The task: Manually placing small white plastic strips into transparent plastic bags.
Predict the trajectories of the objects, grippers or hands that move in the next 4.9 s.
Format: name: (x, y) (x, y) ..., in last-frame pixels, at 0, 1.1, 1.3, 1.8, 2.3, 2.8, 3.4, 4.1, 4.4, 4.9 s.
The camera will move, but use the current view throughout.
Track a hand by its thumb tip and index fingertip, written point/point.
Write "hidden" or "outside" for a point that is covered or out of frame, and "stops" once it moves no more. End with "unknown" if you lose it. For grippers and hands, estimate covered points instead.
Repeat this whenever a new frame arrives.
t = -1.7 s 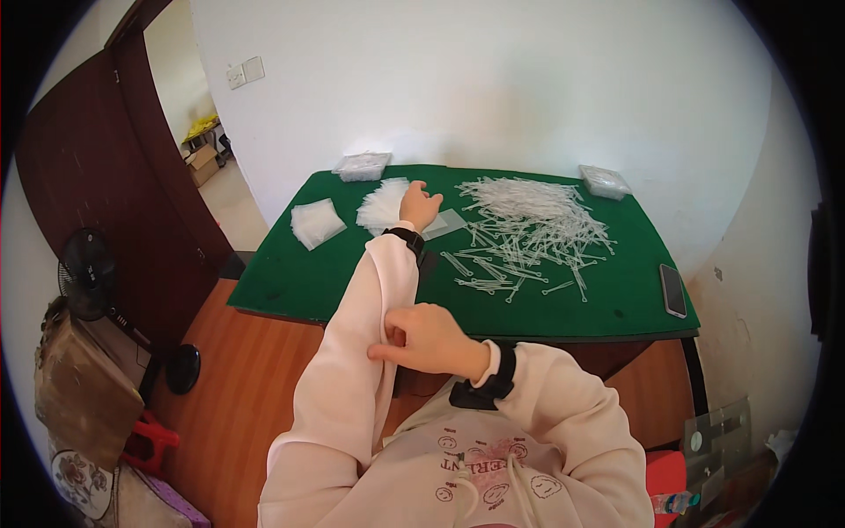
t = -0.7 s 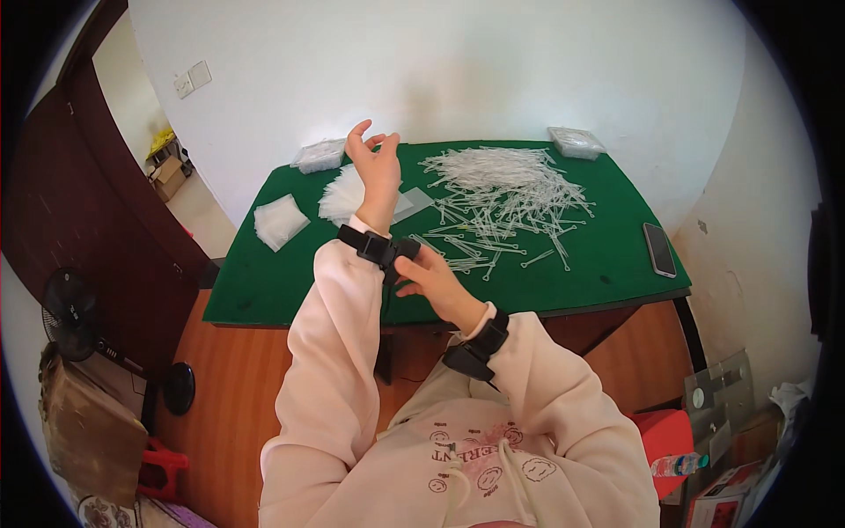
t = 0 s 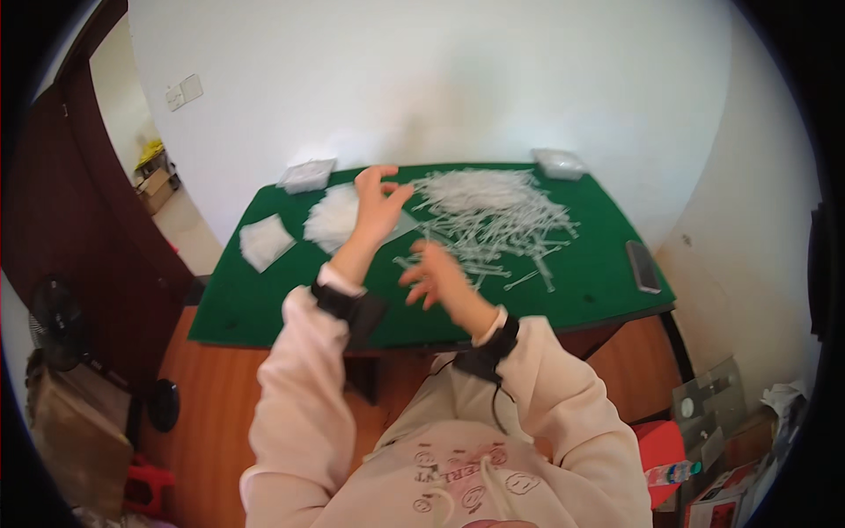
left hand: (410, 188)/(399, 170) (513, 362)/(501, 359) (441, 291)/(433, 277) unknown
right hand: (429, 244)/(416, 251) (530, 189)/(521, 193) (514, 224)/(510, 222) (485, 294)/(487, 259) (490, 267)/(491, 239) (484, 289)/(489, 256) unknown

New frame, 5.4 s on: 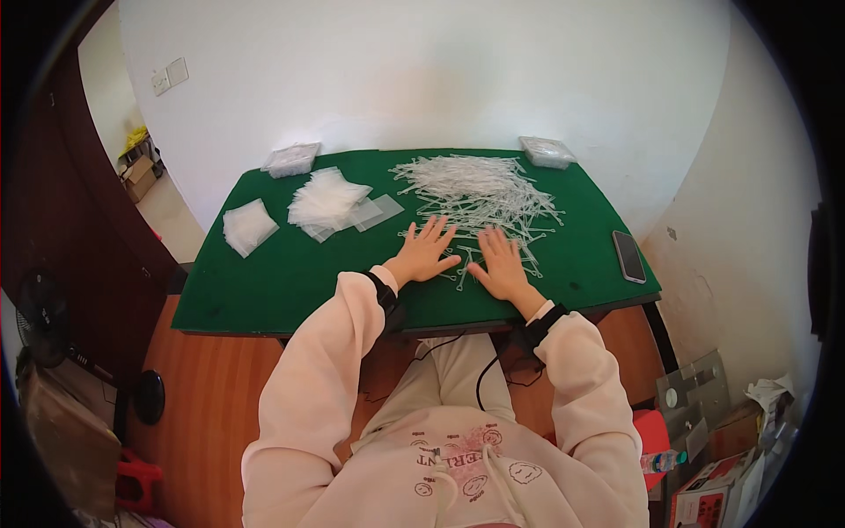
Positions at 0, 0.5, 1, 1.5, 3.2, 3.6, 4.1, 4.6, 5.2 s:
left hand: (457, 269)/(451, 238) (444, 292)/(440, 256) (437, 292)/(427, 254) (408, 287)/(395, 254) (389, 259)/(388, 260) (405, 248)/(403, 247) (409, 249)/(400, 247) (399, 256)/(388, 239) (400, 237)/(399, 235)
right hand: (470, 266)/(483, 236) (465, 282)/(473, 247) (466, 276)/(481, 242) (468, 275)/(485, 242) (461, 239)/(464, 239) (454, 270)/(459, 267) (455, 237)/(456, 230) (488, 219)/(485, 220) (474, 267)/(476, 266)

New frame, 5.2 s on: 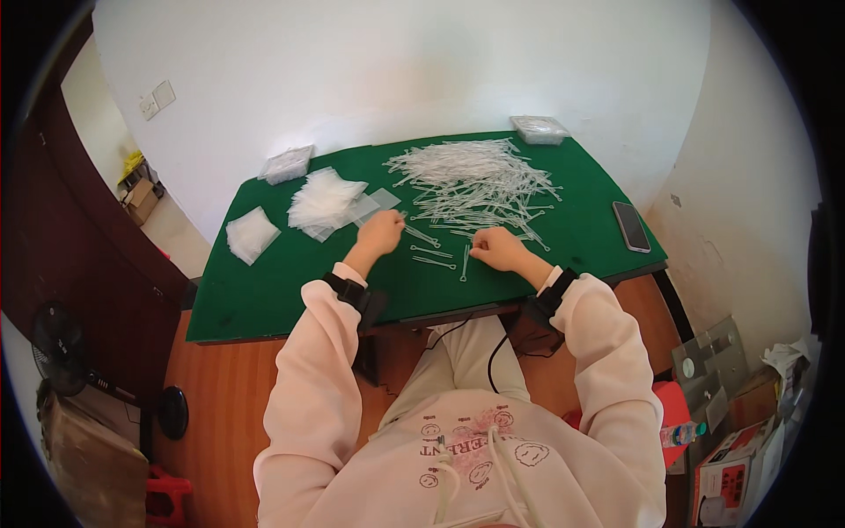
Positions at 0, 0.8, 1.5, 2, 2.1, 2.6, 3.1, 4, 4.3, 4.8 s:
small bunch of white plastic strips: hidden (484, 267) (465, 260) (481, 248) (479, 249) (496, 231) (497, 241) stops
left hand: (399, 229)/(398, 227) (429, 251)/(428, 248) (412, 253)/(423, 252) (417, 244)/(419, 253) (421, 247)/(422, 258) (435, 253)/(425, 259) (443, 271)/(443, 265) (438, 239)/(446, 241) stops
right hand: (475, 250)/(477, 249) (489, 276)/(487, 272) (464, 252)/(461, 259) (480, 231)/(477, 241) (478, 237)/(475, 246) (493, 221)/(494, 226) (503, 243)/(496, 242) (503, 253)/(502, 252) (508, 252)/(508, 250) (508, 247)/(503, 245)

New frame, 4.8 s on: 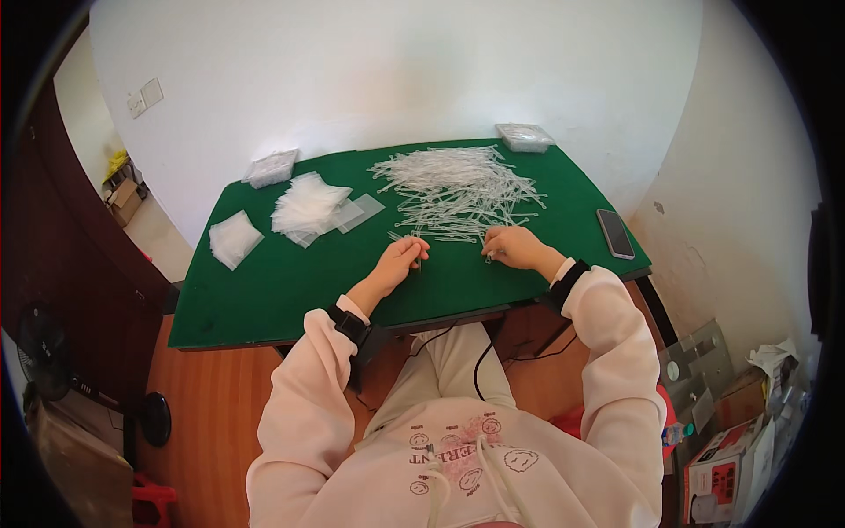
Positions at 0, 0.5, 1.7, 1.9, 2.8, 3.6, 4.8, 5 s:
small bunch of white plastic strips: (487, 251) (460, 246) (454, 231) (437, 237) hidden (386, 223) (395, 223) (394, 224)
left hand: (419, 243)/(427, 248) (416, 242)/(424, 246) (410, 234)/(407, 234) (413, 252)/(411, 248) (404, 256)/(397, 256) (363, 215)/(369, 219) (399, 243)/(387, 214) (400, 243)/(387, 217)
right hand: (493, 254)/(488, 253) (460, 232)/(458, 235) (451, 227)/(454, 229) (433, 238)/(434, 236) (417, 220)/(418, 218) (384, 215)/(383, 219) stops

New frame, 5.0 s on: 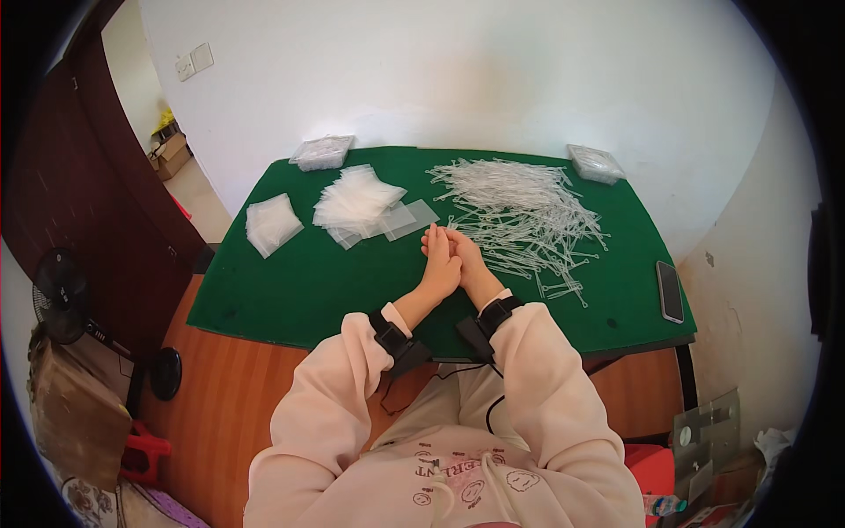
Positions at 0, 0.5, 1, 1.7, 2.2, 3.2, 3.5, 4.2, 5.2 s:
small clear zip bag: (400, 222) (396, 222) (393, 248) (388, 283) (388, 278) (407, 246) (425, 260) (420, 254) (410, 239)
small clear zip bag: (417, 215) (417, 215) (409, 235) (411, 228) stops
small bunch of white plastic strips: (446, 238) (448, 252) (445, 257) (443, 255) (440, 255) hidden hidden hidden (427, 205)
left hand: (450, 259)/(441, 227) (402, 251)/(395, 228) (414, 294)/(406, 264) (392, 277)/(381, 265) (413, 288)/(392, 255) (420, 261)/(408, 219) (435, 279)/(432, 231) (433, 264)/(425, 230) (432, 253)/(411, 217)
right hand: (443, 230)/(432, 228) (444, 229)/(442, 225) (432, 233)/(430, 237) (432, 238)/(431, 253) (428, 244)/(431, 250) (435, 240)/(438, 251) (430, 243)/(434, 251) (427, 245)/(437, 251) (433, 168)/(427, 198)

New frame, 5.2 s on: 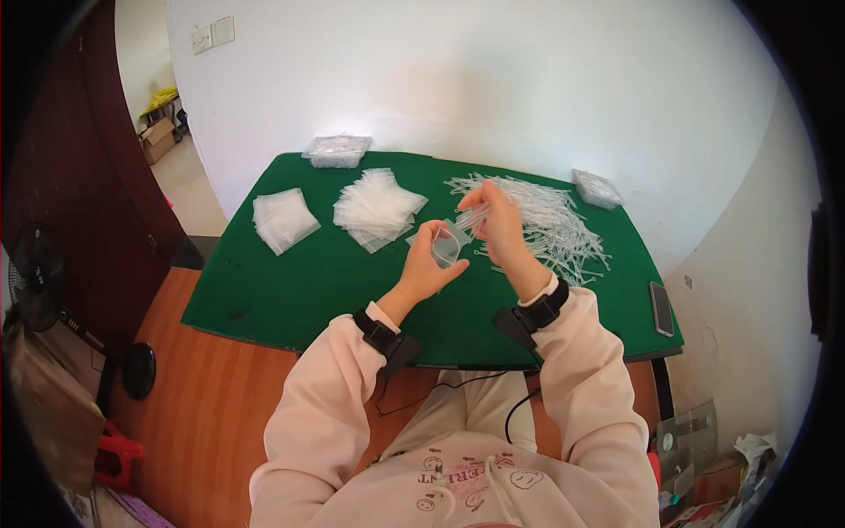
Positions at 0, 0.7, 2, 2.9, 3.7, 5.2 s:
small clear zip bag: (446, 248) (445, 256) (453, 304) (455, 275) (453, 287) (455, 286)
small bunch of white plastic strips: (473, 216) (451, 241) (452, 304) (456, 277) (454, 292) (458, 291)
left hand: (463, 263)/(445, 227) (466, 265)/(450, 229) (449, 266)/(445, 269) (449, 268)/(447, 269) (699, 495)/(704, 507) unknown
right hand: (483, 182)/(473, 210) (440, 225)/(446, 229) (460, 266)/(461, 270) (466, 263)/(466, 251) (464, 272)/(460, 260) (468, 272)/(464, 263)

